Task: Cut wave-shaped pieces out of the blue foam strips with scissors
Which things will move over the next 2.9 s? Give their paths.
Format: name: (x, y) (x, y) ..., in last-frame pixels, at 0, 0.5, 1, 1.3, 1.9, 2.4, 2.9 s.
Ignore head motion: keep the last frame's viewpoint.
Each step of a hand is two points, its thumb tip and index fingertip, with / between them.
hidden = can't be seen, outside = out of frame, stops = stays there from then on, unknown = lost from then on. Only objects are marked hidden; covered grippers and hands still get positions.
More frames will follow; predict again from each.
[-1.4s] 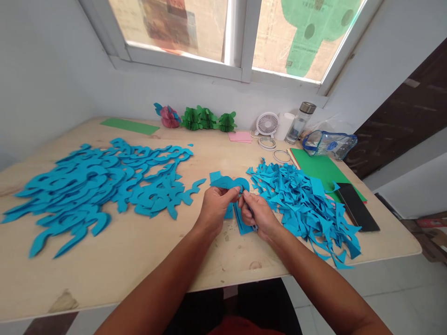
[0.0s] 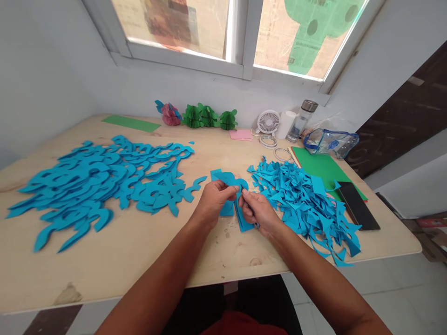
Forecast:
wavy blue foam piece: (230, 180) (230, 180) (221, 178) (222, 178) (236, 182) (239, 183) (234, 178)
small dark scissors: (246, 201) (246, 201) (245, 202) (254, 188) (252, 191) (252, 191) (251, 197)
left hand: (241, 190)/(234, 194) (240, 189)/(236, 196) (236, 187)/(231, 193) (236, 187)/(234, 188) (242, 187)/(230, 196) (244, 185)/(238, 195) (237, 180)/(234, 185)
right hand: (242, 189)/(240, 205) (242, 190)/(240, 206) (240, 192)/(239, 207) (246, 187)/(246, 197) (241, 195)/(247, 199) (242, 193)/(246, 200) (251, 185)/(242, 197)

